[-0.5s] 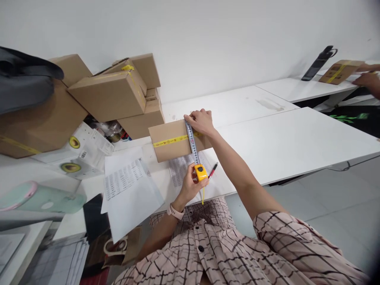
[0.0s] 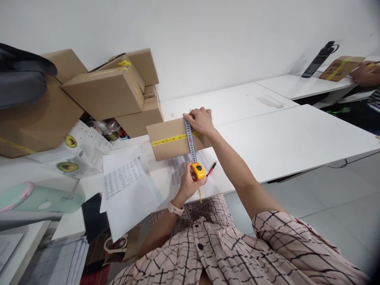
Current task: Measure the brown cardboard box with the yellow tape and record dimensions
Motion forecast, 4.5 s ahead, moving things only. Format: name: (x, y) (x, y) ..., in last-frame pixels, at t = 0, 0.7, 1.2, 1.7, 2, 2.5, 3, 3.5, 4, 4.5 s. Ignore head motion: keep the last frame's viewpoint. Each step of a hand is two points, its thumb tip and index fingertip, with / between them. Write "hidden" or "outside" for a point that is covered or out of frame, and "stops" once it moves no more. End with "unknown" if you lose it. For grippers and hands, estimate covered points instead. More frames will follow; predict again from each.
small brown cardboard box with yellow tape strip: (177, 139) (182, 144) stops
yellow tape measure: (198, 171) (182, 194) (195, 211) (179, 165) (171, 140) stops
red and black pen: (211, 169) (211, 169) (211, 169) (211, 169) (209, 172) (215, 168) (207, 161) stops
left hand: (207, 177)/(194, 163) (189, 201)/(178, 183) (199, 224)/(195, 194) unknown
right hand: (185, 113)/(188, 121) (190, 151)/(192, 140) (216, 157)/(210, 166) (211, 163)/(216, 169) (209, 164)/(210, 161) (218, 169)/(217, 169) (200, 163)/(204, 168) (199, 164)/(203, 167) (199, 165)/(205, 169) (200, 166)/(205, 170)

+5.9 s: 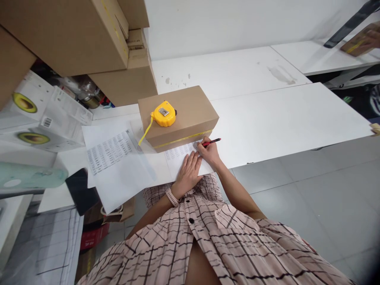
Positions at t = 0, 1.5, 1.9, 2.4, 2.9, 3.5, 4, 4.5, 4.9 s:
yellow tape measure: (164, 114) (164, 114) (164, 114) (190, 138) (185, 146) (120, 116) (125, 119) (185, 173) (194, 154)
red and black pen: (210, 142) (218, 147) (218, 148) (222, 156) stops
left hand: (204, 174)/(201, 157) (203, 175)/(201, 158) (178, 141)/(172, 128) (192, 142)/(182, 123) (185, 147)/(181, 132) (115, 106)/(122, 110) (121, 110)/(129, 114) (185, 171)/(188, 155) (194, 150)/(199, 146)
right hand: (198, 144)/(203, 147) (206, 141)/(209, 145) (224, 142)/(217, 138) (225, 138)/(217, 135) (203, 135)/(203, 135) (211, 95)/(214, 96) (201, 100)/(208, 106) (186, 80)/(192, 84) (173, 89)/(178, 92)

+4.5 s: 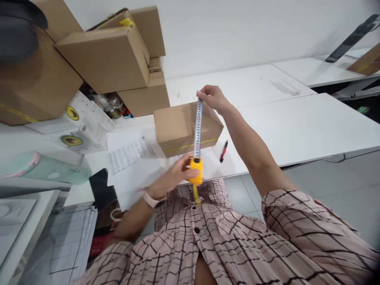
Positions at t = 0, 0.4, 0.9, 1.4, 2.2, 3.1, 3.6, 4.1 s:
small brown cardboard box with yellow tape strip: (186, 128) (186, 128) (186, 128) (193, 126) (188, 114) (188, 124) (181, 122) (186, 120)
yellow tape measure: (196, 171) (205, 155) (192, 161) (151, 138) (203, 162) (190, 173) (190, 176) (212, 196)
left hand: (197, 166)/(199, 154) (205, 148)/(209, 147) (196, 161)/(192, 150) (155, 136)/(151, 129) (209, 163)/(203, 155) (197, 179)/(189, 164) (197, 184)/(190, 169) (218, 207)/(215, 187)
right hand: (197, 93)/(202, 96) (185, 101)/(189, 103) (202, 82)/(201, 92) (214, 103)/(211, 103) (200, 81)/(199, 94) (198, 95)/(201, 99) (200, 126)/(198, 118) (227, 132)/(223, 137)

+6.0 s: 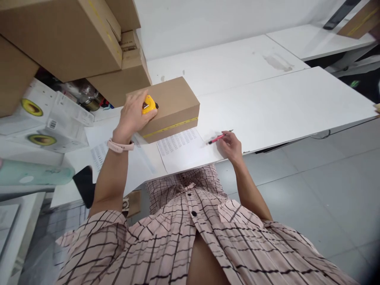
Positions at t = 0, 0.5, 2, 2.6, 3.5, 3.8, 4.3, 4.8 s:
red and black pen: (218, 138) (206, 133) (201, 133) (201, 132) (201, 132) (201, 131) (199, 131) (207, 134)
left hand: (156, 110)/(152, 96) (204, 167)/(198, 148) (204, 165)/(198, 148) unknown
right hand: (220, 140)/(222, 133) (194, 132)/(196, 136) (193, 137)/(199, 140) (194, 137)/(199, 140) (195, 137)/(200, 140) (195, 136)/(200, 140) (195, 137)/(200, 140) (205, 131)/(206, 132)

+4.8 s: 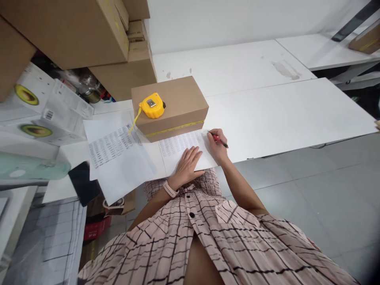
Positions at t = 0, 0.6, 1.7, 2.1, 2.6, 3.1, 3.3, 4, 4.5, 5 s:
small brown cardboard box with yellow tape strip: (172, 108) (172, 108) (172, 108) (172, 108) (172, 108) (172, 108) (172, 108) (178, 109) (174, 101) (174, 101)
yellow tape measure: (153, 105) (156, 105) (117, 111) (117, 109) (189, 147) (185, 135) (180, 140) (132, 113) (187, 154) (189, 156)
left hand: (204, 169)/(201, 152) (165, 114)/(155, 100) (109, 104)/(112, 107) (111, 102)/(113, 106) (192, 145)/(193, 139) (187, 123)/(190, 127) (182, 135)/(183, 132) (131, 106)/(128, 103) (195, 157)/(191, 146) (196, 157)/(193, 148)
right hand: (211, 134)/(212, 135) (229, 133)/(223, 128) (194, 92)/(199, 95) (195, 92)/(201, 98) (166, 77)/(168, 83) (165, 78)/(168, 88) (168, 61)/(169, 73) (205, 73)/(206, 79) (199, 78)/(186, 62) (193, 78)/(180, 71)

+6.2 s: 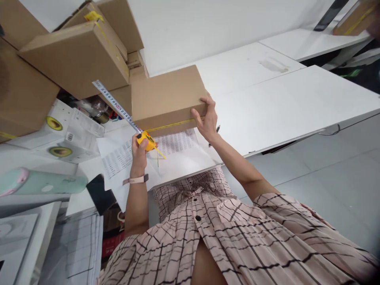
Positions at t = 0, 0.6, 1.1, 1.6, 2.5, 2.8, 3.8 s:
small brown cardboard box with yellow tape strip: (169, 101) (177, 112) stops
yellow tape measure: (146, 142) (148, 129) (157, 112) (160, 108) (163, 111) stops
red and black pen: (216, 132) (216, 132) (216, 132) (216, 132) (213, 137) (216, 126) (205, 131)
left hand: (148, 139)/(142, 135) (157, 139)/(150, 120) (157, 121)/(163, 105) (166, 114)/(157, 88) (204, 173)/(199, 155) (215, 171)/(213, 154) (210, 163)/(213, 153)
right hand: (193, 112)/(200, 96) (193, 154)/(190, 149) (194, 158)/(191, 155) (194, 158)/(191, 155) (210, 131)/(213, 129) (223, 130)/(219, 128) (205, 140)/(211, 144)

